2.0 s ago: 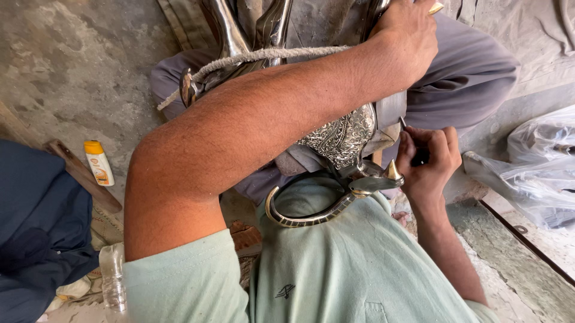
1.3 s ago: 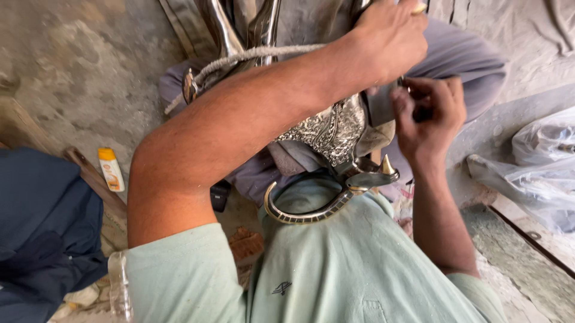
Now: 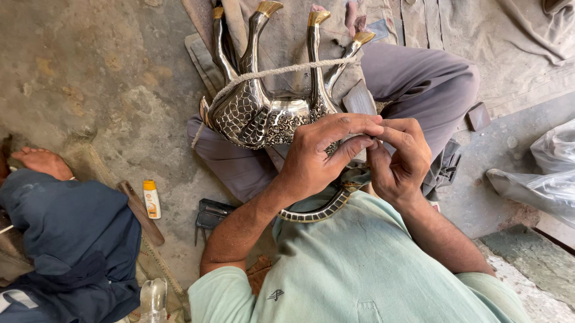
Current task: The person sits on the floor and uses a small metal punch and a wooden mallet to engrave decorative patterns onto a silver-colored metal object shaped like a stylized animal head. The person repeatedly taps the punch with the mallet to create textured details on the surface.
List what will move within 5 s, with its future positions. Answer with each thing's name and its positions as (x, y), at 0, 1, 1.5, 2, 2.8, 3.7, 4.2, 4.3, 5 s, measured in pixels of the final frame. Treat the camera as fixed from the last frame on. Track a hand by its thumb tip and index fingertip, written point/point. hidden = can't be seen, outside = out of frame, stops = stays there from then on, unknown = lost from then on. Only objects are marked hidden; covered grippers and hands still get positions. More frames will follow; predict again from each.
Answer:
small metal punch: (374, 137) (390, 137) (386, 135) (385, 132) (374, 108) (374, 131) (373, 113) (371, 103) (377, 108)
left hand: (371, 144)/(377, 127) (331, 186)/(325, 165) (321, 213)/(305, 202) (305, 208)/(296, 201) (295, 205)/(288, 200) (298, 205)/(290, 201) (299, 206)/(292, 201) stops
right hand: (374, 139)/(374, 128) (387, 137)/(392, 121) (385, 142)/(390, 126) (387, 136)/(385, 126) (381, 117)/(375, 109) (379, 124)/(375, 117) (377, 118)/(373, 111) (375, 114)/(375, 109) (380, 113)/(379, 109)

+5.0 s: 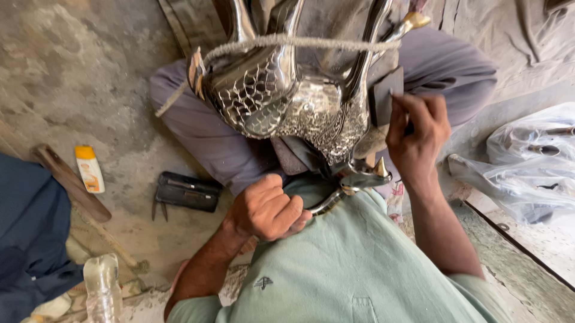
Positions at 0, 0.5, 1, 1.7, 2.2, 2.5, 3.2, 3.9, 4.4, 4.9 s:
small metal punch: (395, 98) (395, 100) (393, 127) (395, 114) (394, 128) (391, 97) (402, 169) (396, 173) (345, 195) (232, 155)
flat grey sharpening stone: (386, 96) (386, 96) (386, 96) (386, 96) (386, 96) (386, 96) (386, 96) (386, 96) (411, 95) (541, 19)
engraved silver horned animal figurine: (313, 106) (314, 108) (313, 108) (312, 110) (316, 110) (311, 107) (332, 110) stops
left hand: (309, 209)/(293, 200) (308, 209)/(295, 200) (310, 209)/(295, 201) (308, 208)/(295, 202) (310, 211)/(295, 204) (317, 204)/(299, 200) (401, 179)/(409, 164) (401, 188)/(405, 169) (338, 214)/(330, 193) (235, 152)/(228, 142)
right hand: (396, 103)/(397, 100) (400, 108)/(399, 103) (396, 122)/(396, 117) (399, 116)/(398, 115) (401, 125)/(398, 118) (393, 106)/(399, 98) (384, 171)/(387, 153) (387, 178)/(401, 161) (397, 105)/(447, 65) (532, 12)/(538, 20)

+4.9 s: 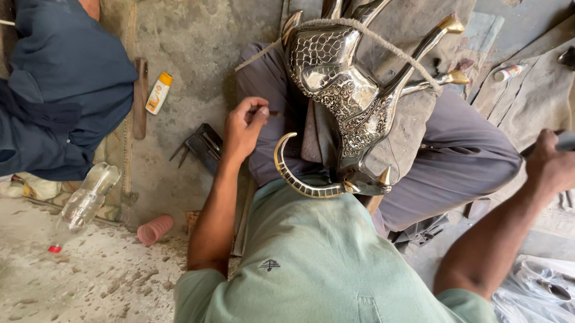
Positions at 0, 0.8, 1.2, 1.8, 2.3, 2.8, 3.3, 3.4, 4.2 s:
small metal punch: (266, 113) (243, 96) (268, 78) (324, 18) (378, 33) (382, 32) (383, 34) (380, 36) (390, 29)
wooden mallet stick: hidden hidden hidden (491, 140) (504, 70) (489, 66) (517, 71) (483, 64) (507, 81)
left hand: (270, 111)/(268, 102) (236, 88)/(236, 84) (279, 78)/(277, 68) (339, 44)/(331, 1) (372, 54)/(384, 18) (373, 52)/(391, 14) (374, 54)/(393, 18) (373, 55)/(391, 19) (378, 48)/(400, 11)
right hand: (549, 131)/(554, 142) (428, 188)/(440, 182) (381, 185)/(395, 173) (437, 167)/(457, 157) (471, 107)/(499, 88) (505, 104)/(512, 60) (499, 93)/(514, 58) (505, 96)/(512, 59) (487, 98)/(508, 71)

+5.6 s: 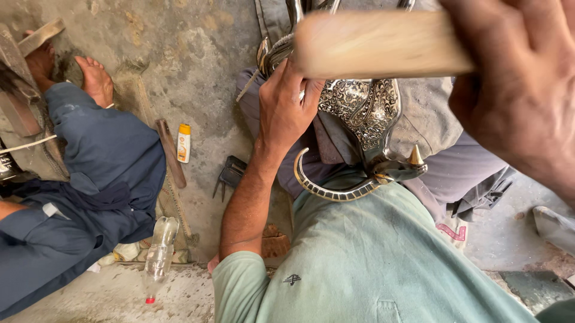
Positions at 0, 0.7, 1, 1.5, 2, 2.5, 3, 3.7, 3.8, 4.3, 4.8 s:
small metal punch: hidden (315, 65) (320, 62) (329, 57) (303, 64) (309, 57) (309, 55) (316, 62) (316, 58) (320, 65) (333, 63)
wooden mallet stick: (431, 43) (434, 41) (426, 52) (508, 59) (455, 39) (422, 30) (416, 27) (419, 24) (420, 12) (432, 35) (466, 41)
left hand: (329, 70)/(317, 51) (330, 73)/(322, 48) (331, 70)/(322, 48) (336, 69)/(330, 45) (318, 71)/(301, 50) (325, 67)/(310, 53) (326, 68)/(310, 49) (330, 72)/(315, 58) (331, 72)/(314, 61) (331, 74)/(317, 51) (341, 78)/(332, 46)
right hand: (475, 58)/(445, 18) (483, 70)/(457, 14) (477, 73)/(454, 25) (491, 81)/(467, 16) (492, 71)/(469, 20) (479, 58)/(458, 15) (475, 51)/(457, 18) (479, 30)/(461, 1) (477, 37)/outside (488, 48)/(476, 14) (478, 63)/(486, 19)

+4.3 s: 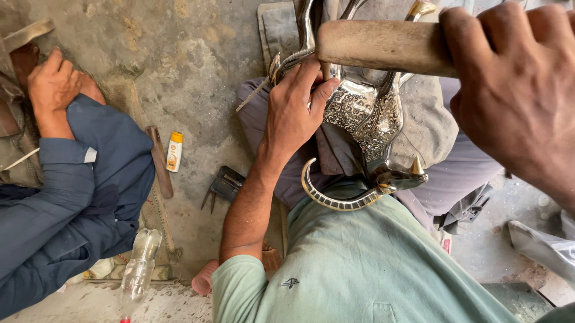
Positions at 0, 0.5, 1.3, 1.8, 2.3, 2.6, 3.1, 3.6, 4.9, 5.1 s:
small metal punch: (326, 71) (339, 70) (310, 69) (313, 67) (314, 69) (317, 73) (320, 68) (325, 69) (342, 61) (326, 66)
wooden mallet stick: (431, 48) (461, 56) (432, 50) (409, 22) (406, 19) (403, 31) (417, 16) (417, 35) (471, 33) (445, 57)
left hand: (336, 80)/(324, 58) (345, 85)/(339, 54) (328, 79)/(313, 70) (328, 80)/(313, 63) (331, 81)/(316, 70) (331, 84)/(316, 73) (334, 84)/(319, 66) (337, 83)/(323, 64) (347, 84)/(343, 51) (336, 76)/(328, 57)
right hand: (480, 62)/(471, 32) (471, 75)/(479, 37) (464, 56)/(457, 41) (461, 25)/(448, 23) (440, 48)/(446, 45) (455, 29)/outside (454, 42)/(446, 12) (465, 53)/(448, 13) (478, 71)/(478, 41) (482, 69)/(473, 47)

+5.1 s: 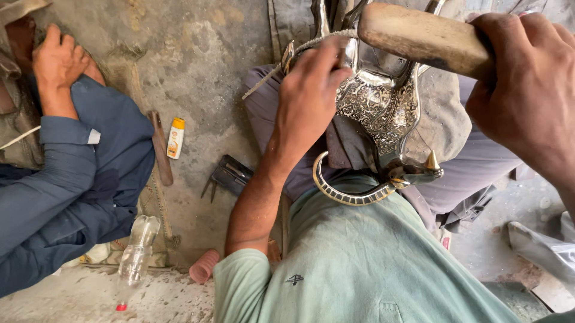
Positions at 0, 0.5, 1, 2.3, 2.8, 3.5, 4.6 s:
small metal punch: (341, 56) (321, 73) (324, 72) (324, 66) (329, 70) (333, 58) (321, 79)
wooden mallet stick: (463, 50) (423, 22) (406, 26) (422, 25) (424, 38) (485, 22) (447, 46)
left hand: (350, 66)/(345, 46) (338, 80)/(324, 68) (341, 76)/(325, 67) (341, 76)/(326, 64) (341, 78)/(326, 64) (345, 77)/(330, 51) (336, 91)/(322, 81)
right hand: (499, 64)/(493, 41) (461, 24)/(459, 21) (461, 47)/(435, 24) (473, 41)/(453, 5) (472, 47)/(452, 9) (466, 52)/(483, 19) (466, 62)/(463, 27)

